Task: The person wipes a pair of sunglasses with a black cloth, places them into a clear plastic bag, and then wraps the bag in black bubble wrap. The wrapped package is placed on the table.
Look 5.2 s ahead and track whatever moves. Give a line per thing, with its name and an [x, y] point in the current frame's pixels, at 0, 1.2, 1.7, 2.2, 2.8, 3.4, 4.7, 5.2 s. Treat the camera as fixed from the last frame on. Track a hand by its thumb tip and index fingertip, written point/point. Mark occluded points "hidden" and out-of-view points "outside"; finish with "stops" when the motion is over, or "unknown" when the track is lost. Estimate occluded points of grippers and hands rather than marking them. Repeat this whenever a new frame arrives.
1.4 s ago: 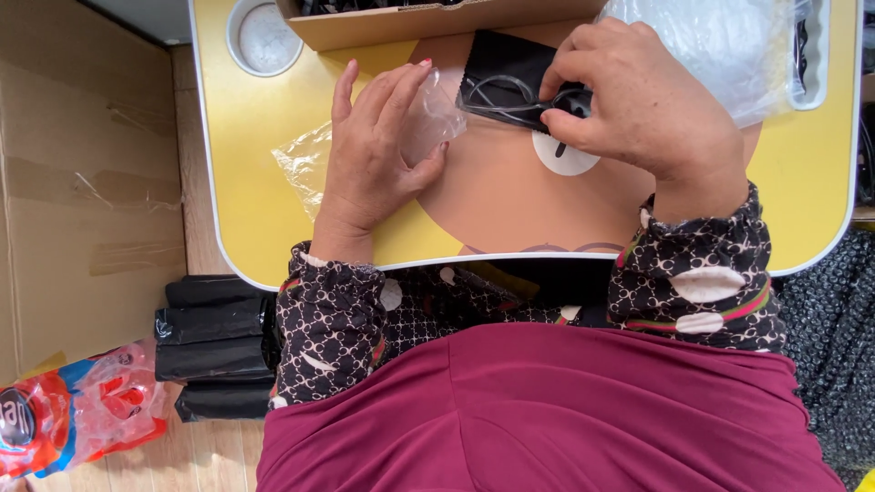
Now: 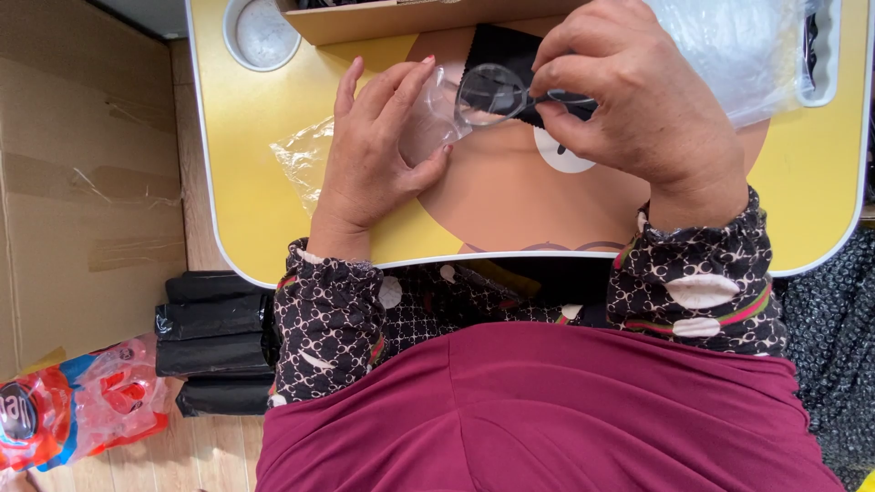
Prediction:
dark-framed glasses: [526, 98] [508, 117] [493, 129] [483, 123] [465, 143] [401, 150] [366, 163] [453, 121]
clear plastic zip bag: [369, 139] [380, 138] [384, 153] [390, 149] [390, 155] [390, 151] [390, 151] [456, 121]
left hand: [442, 144]/[432, 63] [450, 156]/[444, 73] [471, 166]/[456, 86] [468, 169]/[447, 113] [472, 173]/[453, 121] [470, 172]/[458, 121] [471, 174]/[454, 116] [393, 175]/[387, 168]
right hand: [540, 91]/[545, 97] [522, 107]/[526, 114] [486, 139]/[482, 118] [521, 126]/[506, 108] [512, 142]/[504, 134] [505, 150]/[481, 146] [473, 177]/[479, 162] [528, 105]/[516, 105]

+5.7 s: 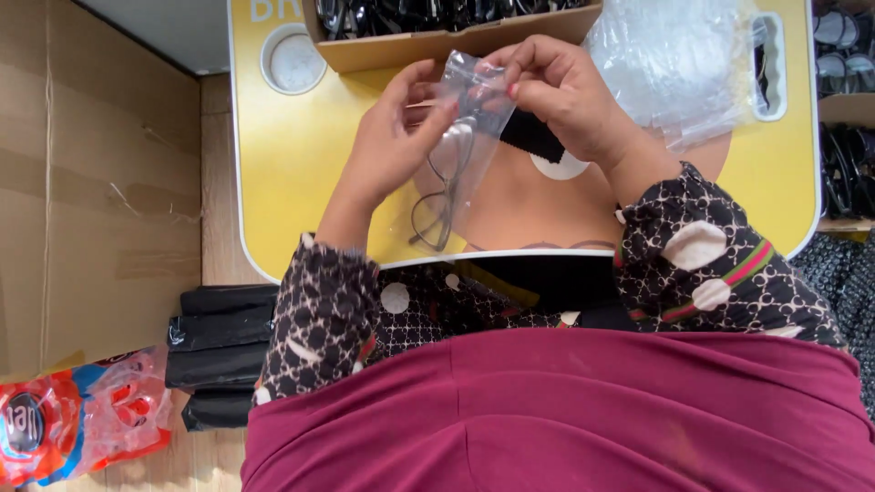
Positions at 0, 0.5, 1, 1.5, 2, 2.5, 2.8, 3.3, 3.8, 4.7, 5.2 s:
dark-framed glasses: [442, 184] [458, 192] [496, 199] [496, 198] [498, 190] [495, 187] [498, 185] [495, 181] [475, 179] [473, 181] [464, 162]
clear plastic zip bag: [446, 157] [455, 153] [481, 166] [479, 162] [481, 152] [481, 149] [486, 146] [481, 138] [470, 135] [469, 138] [479, 122]
left hand: [453, 105]/[434, 71] [436, 84]/[431, 83] [463, 106]/[443, 79] [463, 103]/[437, 77] [448, 95]/[428, 66] [445, 86]/[422, 65] [448, 86]/[417, 63] [436, 78]/[411, 60] [427, 72]/[404, 48] [447, 85]/[427, 47] [474, 143]/[443, 41]
right hand: [509, 90]/[511, 89] [493, 85]/[503, 53] [496, 96]/[497, 62] [491, 91]/[497, 99] [499, 80]/[501, 86] [501, 80]/[503, 81] [507, 73]/[510, 78] [507, 68]/[511, 74] [482, 109]/[498, 68] [488, 85]/[497, 85] [508, 79]/[514, 49]

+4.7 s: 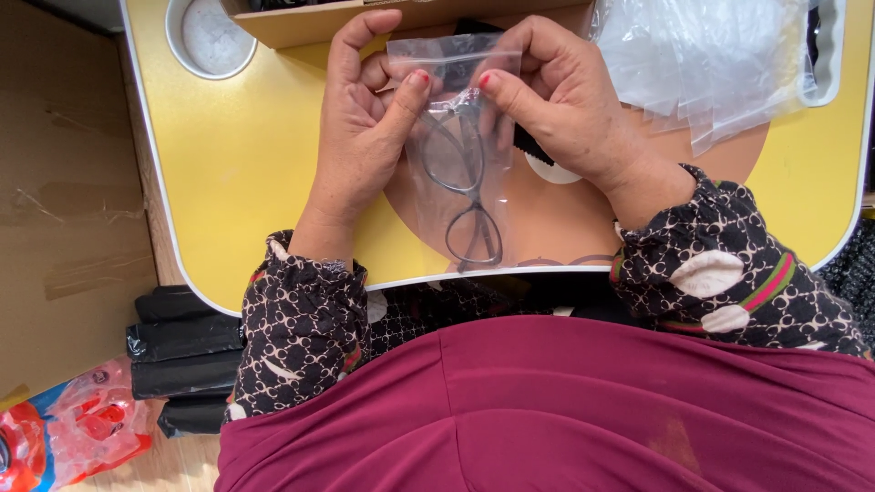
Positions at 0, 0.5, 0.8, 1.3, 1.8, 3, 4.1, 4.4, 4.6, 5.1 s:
dark-framed glasses: [462, 193] [451, 169] [444, 199] [444, 170] [413, 149] [387, 178] [395, 159] stops
clear plastic zip bag: [458, 154] [466, 133] [463, 168] [463, 142] [435, 147] [403, 162] [405, 167] [426, 147] stops
left hand: [426, 75]/[396, 20] [464, 154]/[417, 14] [459, 175]/[467, 66] [457, 251]/[438, 93] [448, 149]/[445, 66] [485, 79]/[475, 86] [555, 122]/[584, 117] [774, 329]/[792, 328] [754, 358]/[799, 355] [741, 362]/[761, 347]
right hand: [481, 76]/[493, 75] [507, 65]/[515, 22] [502, 61]/[517, 32] [518, 42]/[526, 37] [500, 90]/[504, 46] [530, 157]/[505, 87] [640, 207]/[655, 205] [771, 296]/[778, 297] [838, 333]/[852, 324] [828, 332]/[857, 333]

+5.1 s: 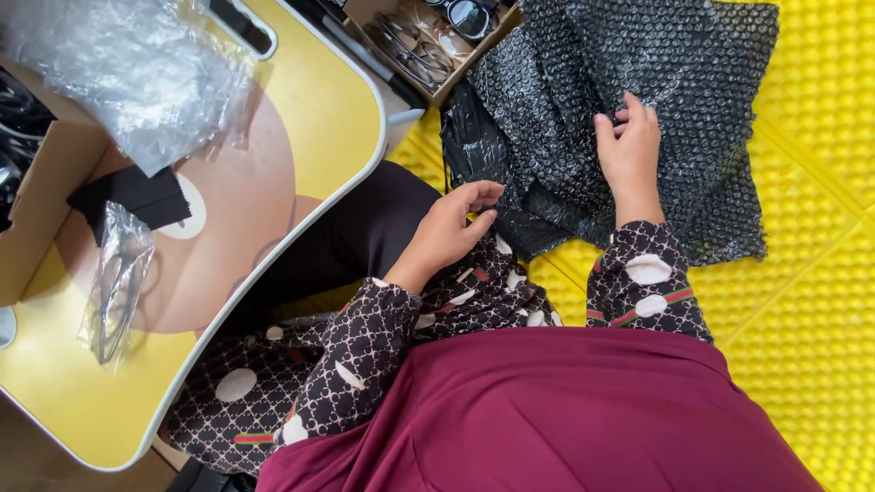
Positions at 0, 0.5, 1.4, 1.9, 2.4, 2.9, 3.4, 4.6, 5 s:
dark-framed glasses: [116, 298] [116, 298] [116, 298] [110, 301] [81, 253] [72, 332] [105, 339] [104, 290] [114, 310]
clear plastic zip bag: [118, 282] [118, 282] [118, 282] [106, 288] [87, 246] [72, 321] [109, 339] [95, 289] [107, 313]
black bubble wrap sheet: [670, 109] [671, 112] [309, 290] [198, 391] [175, 381] [171, 332] [165, 312] [170, 298] [157, 306]
left hand: [493, 213]/[502, 188] [482, 222]/[495, 199] [219, 334]/[204, 308] [77, 433]/[81, 411] [59, 426]/[54, 400] [36, 358]/[42, 333] [35, 361]/[47, 329] [26, 362]/[74, 334] [50, 355]/[44, 326]
right hand: [598, 116]/[626, 93] [607, 120]/[610, 121] [242, 401]/[235, 391] [150, 281]/[93, 295] [107, 241]/[68, 235] [78, 316]/[45, 319] [99, 347]/[80, 332] [72, 276]/[75, 219] [138, 294]/[90, 259]

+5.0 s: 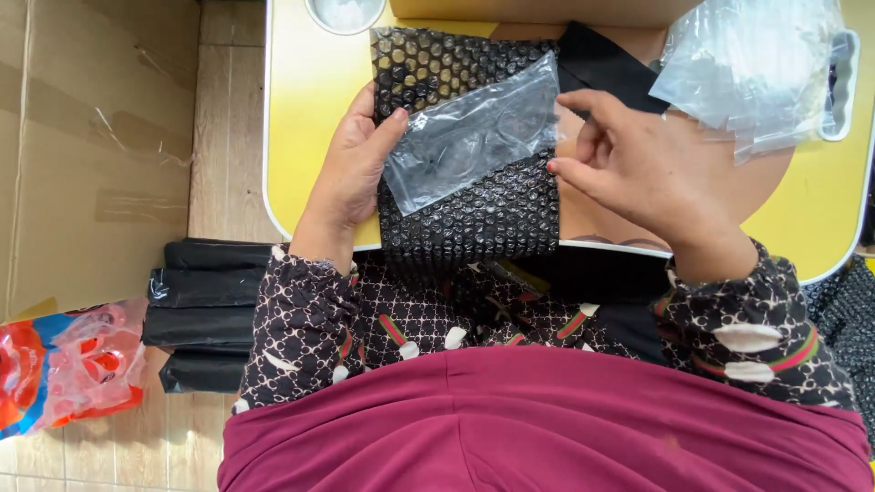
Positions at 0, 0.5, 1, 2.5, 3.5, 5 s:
dark-framed glasses: [476, 137] [473, 149] [478, 119] [507, 125] [519, 127] [503, 128]
clear plastic zip bag: [473, 134] [473, 148] [478, 122] [498, 125] [507, 126] [491, 128]
black bubble wrap sheet: [468, 157] [467, 159] [489, 168] [498, 160] [503, 155] [494, 150]
left hand: [407, 114]/[401, 75] [413, 146]/[372, 99] [522, 281]/[521, 239] [485, 200]/[448, 123] [493, 202]/[469, 135] [437, 66]/[443, 43]
right hand: [550, 168]/[553, 99] [503, 155]/[462, 92] [506, 120]/[474, 67] [535, 150]/[535, 91] [535, 144]/[546, 87] [530, 91]/[532, 46]

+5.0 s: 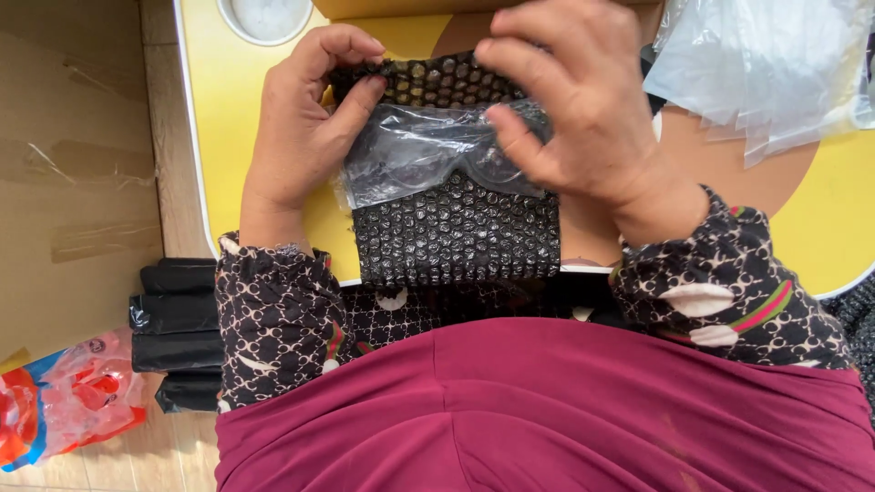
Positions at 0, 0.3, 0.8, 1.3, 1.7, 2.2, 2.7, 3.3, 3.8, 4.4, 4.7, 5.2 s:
dark-framed glasses: [458, 153] [458, 157] [452, 176] [446, 152] hidden hidden hidden hidden hidden hidden hidden hidden
clear plastic zip bag: [444, 153] [444, 158] [439, 173] [435, 158] [433, 159] [439, 156] [444, 155] [439, 156] [440, 159] [438, 157] [438, 150] hidden
black bubble wrap sheet: [451, 178] [453, 188] [448, 201] [451, 197] [451, 195] [453, 196] [451, 193] [450, 188] [449, 191] [450, 192] [452, 193] [456, 204]
left hand: [375, 79]/[377, 53] [382, 104]/[377, 60] [401, 190]/[378, 144] [384, 147]/[377, 122] [369, 146]/[367, 143] [385, 150]/[359, 157] [364, 142]/[355, 138] [356, 144]/[363, 104] [351, 147]/[357, 141] [354, 141]/[352, 116] [351, 129]/[351, 121] [347, 152]/[363, 132]
right hand: [486, 108]/[482, 53] [522, 94]/[509, 49] [483, 198]/[507, 143] [500, 138]/[491, 109] [504, 126]/[505, 125] [516, 129]/[509, 139] [525, 118]/[527, 97] [527, 122]/[511, 74] [526, 120]/[502, 74] [525, 121]/[498, 78] [534, 113]/[511, 86] [541, 133]/[510, 109]

